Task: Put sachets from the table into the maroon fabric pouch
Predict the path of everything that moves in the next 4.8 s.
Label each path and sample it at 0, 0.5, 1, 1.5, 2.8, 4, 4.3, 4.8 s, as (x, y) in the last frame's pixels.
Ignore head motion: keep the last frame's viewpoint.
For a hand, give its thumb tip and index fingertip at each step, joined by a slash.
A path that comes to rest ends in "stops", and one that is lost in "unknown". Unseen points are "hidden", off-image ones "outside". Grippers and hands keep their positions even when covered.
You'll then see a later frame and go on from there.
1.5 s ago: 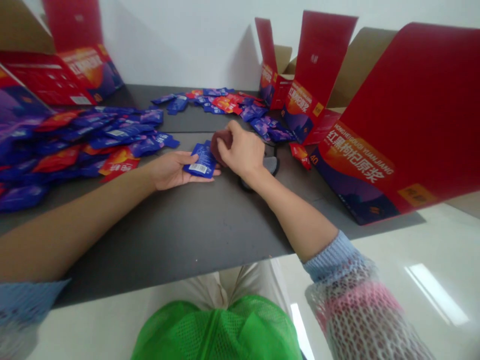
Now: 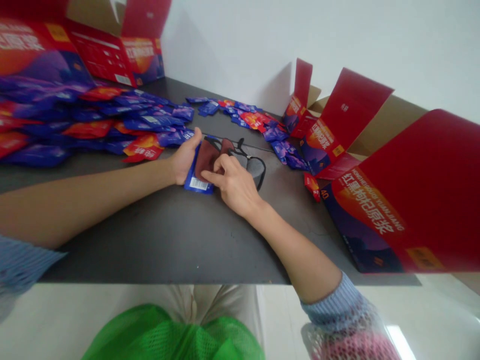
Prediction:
blue sachet: (198, 176) (206, 171) (200, 180) (201, 188) (215, 160) (221, 172) (220, 176) (211, 187)
maroon and grey fabric pouch: (221, 158) (258, 171) (236, 163) (220, 172) (234, 170) (276, 175) (251, 162) (245, 167)
left hand: (203, 130)/(234, 147) (202, 134)/(229, 160) (204, 135)/(229, 159) (205, 137)/(228, 158) (215, 157)/(222, 154) (222, 168)/(235, 164) (222, 173)/(232, 165) (217, 175)/(229, 173)
right hand: (214, 178)/(201, 177) (238, 178)/(229, 183) (224, 171)/(216, 166) (209, 186)/(199, 168) (205, 203)/(202, 201) (241, 163)/(240, 162) (232, 158)/(231, 154) (217, 169)/(228, 161)

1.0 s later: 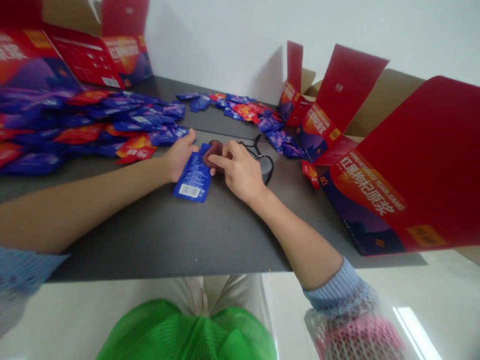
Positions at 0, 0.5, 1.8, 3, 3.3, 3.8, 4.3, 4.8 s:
blue sachet: (195, 176) (196, 184) (209, 155) (216, 167) (214, 170) (206, 182) (203, 185) (208, 176)
maroon and grey fabric pouch: (229, 156) (212, 166) (227, 163) (271, 165) (243, 154) (238, 159) (237, 164) (261, 159)
left hand: (194, 131)/(222, 153) (196, 132)/(221, 152) (209, 153)/(215, 149) (216, 162)/(229, 157) (216, 167)/(226, 159) (211, 170)/(223, 167) (216, 168)/(222, 171) (219, 163)/(223, 164)
right hand: (216, 165)/(209, 161) (201, 180)/(190, 163) (200, 198)/(198, 197) (235, 156)/(234, 155) (223, 151)/(223, 147) (210, 163)/(221, 154) (212, 168)/(226, 169) (243, 149)/(250, 155)

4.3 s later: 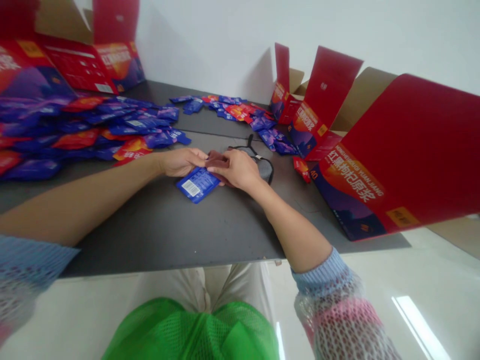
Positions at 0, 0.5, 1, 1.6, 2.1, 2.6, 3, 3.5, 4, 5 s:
blue sachet: (199, 183) (204, 174) (207, 171) hidden hidden hidden hidden hidden hidden hidden
maroon and grey fabric pouch: (231, 162) (254, 156) (248, 161) (249, 161) (250, 158) (246, 159) (245, 153) (216, 159) (220, 155) (252, 153)
left hand: (211, 167)/(217, 170) (213, 162)/(217, 163) (218, 158)/(213, 154) (103, 38)/(109, 41) (134, 99)/(121, 101) (169, 99)/(166, 104) (221, 120)/(218, 123) (262, 145)/(277, 139) unknown
right hand: (207, 167)/(221, 168) (236, 148)/(244, 154) (231, 160)/(237, 163) (229, 157)/(237, 160) (231, 155)/(239, 158) (229, 157)/(236, 158) (227, 151)/(236, 153) (200, 168)/(216, 162) (209, 159)/(222, 158) (232, 161)/(241, 151)

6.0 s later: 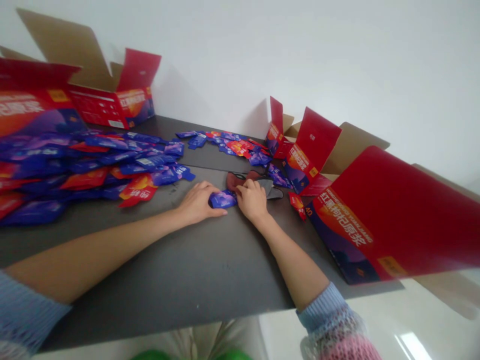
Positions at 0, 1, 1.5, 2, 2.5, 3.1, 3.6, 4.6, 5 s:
maroon and grey fabric pouch: (251, 184) (243, 184) (249, 181) (228, 184) (235, 184) (238, 182) (231, 179) (242, 180) (249, 189)
blue sachet: (223, 200) (219, 198) (225, 196) (211, 201) (214, 198) (218, 197) stops
left hand: (226, 211)/(221, 193) (223, 209)/(219, 192) (223, 209)/(222, 190) (220, 206)/(218, 194) (222, 208)/(219, 192) (225, 207)/(209, 159) (223, 206)/(203, 158) (224, 207)/(206, 163) (221, 208)/(206, 170)
right hand: (237, 191)/(237, 190) (245, 197)/(233, 195) (247, 191)/(240, 187) (222, 200)/(211, 196) (236, 197)/(226, 195) (229, 195)/(221, 186) (222, 204)/(214, 209) (230, 197)/(227, 181) (234, 201)/(235, 192)

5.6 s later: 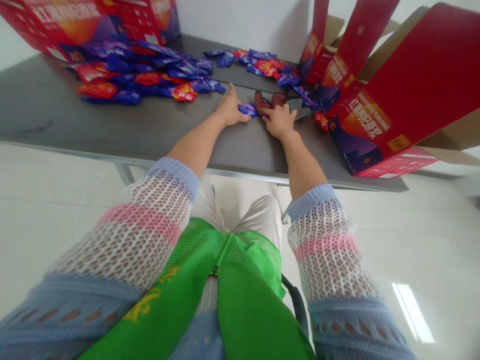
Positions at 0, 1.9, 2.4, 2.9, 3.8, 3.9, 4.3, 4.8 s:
maroon and grey fabric pouch: (275, 103) (246, 82) (247, 85) (254, 85) (263, 85) (267, 85) (261, 89) (253, 91)
right hand: (262, 115)/(262, 112) (241, 96)/(243, 88) (240, 102)/(234, 102) (253, 104)/(244, 104) (256, 107)/(246, 97) (267, 101)/(252, 97) (261, 103)/(245, 99) (248, 111)/(232, 105)

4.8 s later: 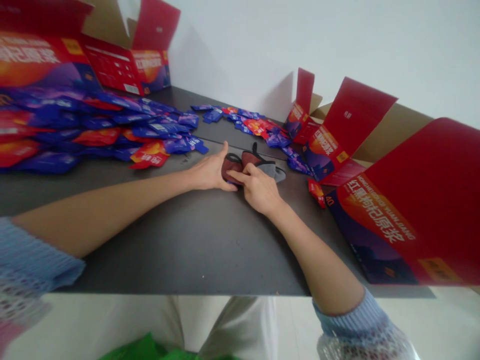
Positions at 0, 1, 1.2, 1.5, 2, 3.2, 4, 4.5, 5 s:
maroon and grey fabric pouch: (249, 165) (244, 164) (244, 164) (252, 171) (266, 166) (257, 171) (292, 173) (258, 169) (275, 165)
blue sachet: hidden hidden hidden hidden hidden hidden (251, 186) (241, 186) (250, 184)
left hand: (236, 189)/(227, 140) (238, 187)/(223, 129) stops
right hand: (242, 181)/(226, 172) (238, 178)/(224, 177) (243, 180)/(226, 167) (255, 186)/(237, 180) (263, 179)/(249, 171) (252, 194)/(235, 194) (280, 175)/(271, 170) (250, 183)/(238, 178) (272, 173)/(264, 167)

